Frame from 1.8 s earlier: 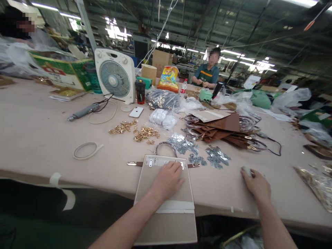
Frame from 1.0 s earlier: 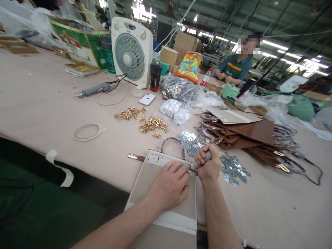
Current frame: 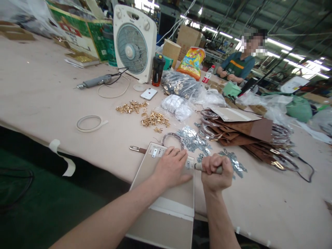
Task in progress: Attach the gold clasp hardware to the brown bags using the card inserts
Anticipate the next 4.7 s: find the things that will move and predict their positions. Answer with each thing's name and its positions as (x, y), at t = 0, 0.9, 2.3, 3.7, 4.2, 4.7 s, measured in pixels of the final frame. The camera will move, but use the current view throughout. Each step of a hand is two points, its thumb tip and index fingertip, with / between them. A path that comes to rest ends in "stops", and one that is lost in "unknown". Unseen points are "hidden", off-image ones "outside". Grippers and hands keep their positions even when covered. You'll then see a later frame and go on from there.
grey wrapped hand tool: (209, 168) (195, 162) (193, 164) (194, 157) (183, 148) (176, 149)
bag panel with beige card insert and handle: (165, 192) (165, 192) (161, 196) (158, 191) stops
left hand: (192, 176)/(189, 156) (192, 176)/(188, 156) (171, 162)/(173, 160) (169, 163)/(173, 149) (170, 161)/(173, 150) (172, 160)/(173, 151)
right hand: (223, 158)/(214, 166) (209, 150)/(204, 161) (209, 149)/(197, 160) (214, 143)/(204, 152) (194, 130)/(188, 140) (186, 126)/(181, 135)

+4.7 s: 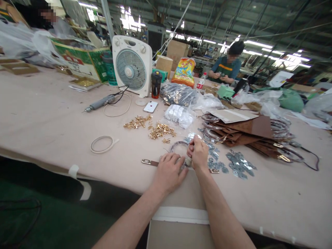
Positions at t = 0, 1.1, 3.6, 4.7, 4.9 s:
grey wrapped hand tool: (190, 158) (189, 166) hidden (175, 166) (170, 167)
left hand: (187, 169)/(187, 159) (191, 177)/(185, 161) (187, 176)/(182, 164) (164, 166)/(167, 158) (164, 166)/(167, 161)
right hand: (196, 135)/(192, 144) (196, 149)/(194, 162) unknown

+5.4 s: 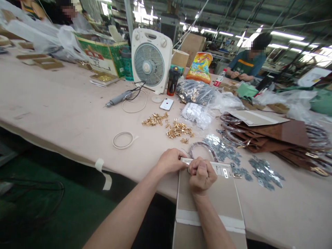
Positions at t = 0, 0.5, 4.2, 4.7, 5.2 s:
grey wrapped hand tool: (193, 170) (196, 158) hidden hidden hidden
white tape strip: (106, 176) (106, 176) (106, 176) (86, 193) (154, 191)
left hand: (187, 166)/(189, 160) (183, 167)/(189, 160) (82, 174)/(84, 166) (90, 163)/(90, 170) (153, 191)/(153, 196)
right hand: (202, 161)/(195, 170) (206, 140)/(201, 150) unknown

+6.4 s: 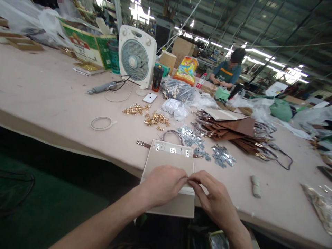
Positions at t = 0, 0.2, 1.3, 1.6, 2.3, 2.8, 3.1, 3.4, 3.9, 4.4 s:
white tape strip: (141, 219) (141, 218) (154, 194) (153, 194) (155, 190) (153, 192) (151, 192) (178, 171) (180, 171) (174, 176)
left hand: (187, 178)/(187, 186) (187, 180)/(185, 188) (178, 166)/(183, 171) (179, 167)/(182, 170) (180, 164)/(185, 162) (179, 165)/(179, 153) (179, 167)/(184, 155) (178, 169)/(183, 158) (177, 170)/(176, 179) (173, 174)/(172, 183)
right hand: (193, 183)/(189, 184) (192, 183)/(190, 186) (189, 149)/(190, 154) (187, 149)/(188, 154) (186, 151)/(187, 146) (190, 144)/(188, 143) (184, 164)/(180, 156) (180, 168)/(177, 170) (180, 174)/(179, 164) (177, 175)/(175, 179)

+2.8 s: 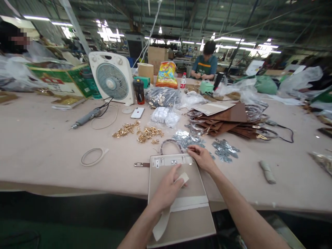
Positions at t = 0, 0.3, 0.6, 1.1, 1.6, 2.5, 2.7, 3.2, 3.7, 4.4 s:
white tape strip: (163, 221) (160, 224) (183, 188) (184, 190) (180, 197) (179, 200) (179, 204) (154, 228) (174, 188) hidden
left hand: (183, 179)/(181, 165) (183, 183)/(185, 166) (182, 186)/(184, 171) (180, 190)/(183, 200) (178, 196)/(179, 206) (179, 198)/(180, 209) (179, 200)/(183, 208) (173, 185)/(177, 192) (172, 184)/(177, 191) (172, 184)/(177, 189)
right hand: (189, 152)/(187, 151) (187, 178)/(181, 170) (184, 186)/(182, 187) (185, 194)/(181, 182) (182, 196)/(181, 200) (182, 199)/(182, 202) (183, 199)/(184, 206) (177, 162)/(176, 163) (171, 161)/(171, 163) (170, 163)/(170, 162)

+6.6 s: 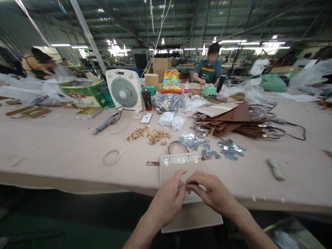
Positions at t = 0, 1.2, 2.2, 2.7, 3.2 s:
left hand: (185, 187)/(189, 172) (181, 197)/(184, 203) (167, 183)/(171, 187) stops
right hand: (189, 186)/(185, 189) (184, 194)/(186, 199) (161, 160)/(163, 162) (161, 160)/(162, 163) (160, 162)/(161, 154)

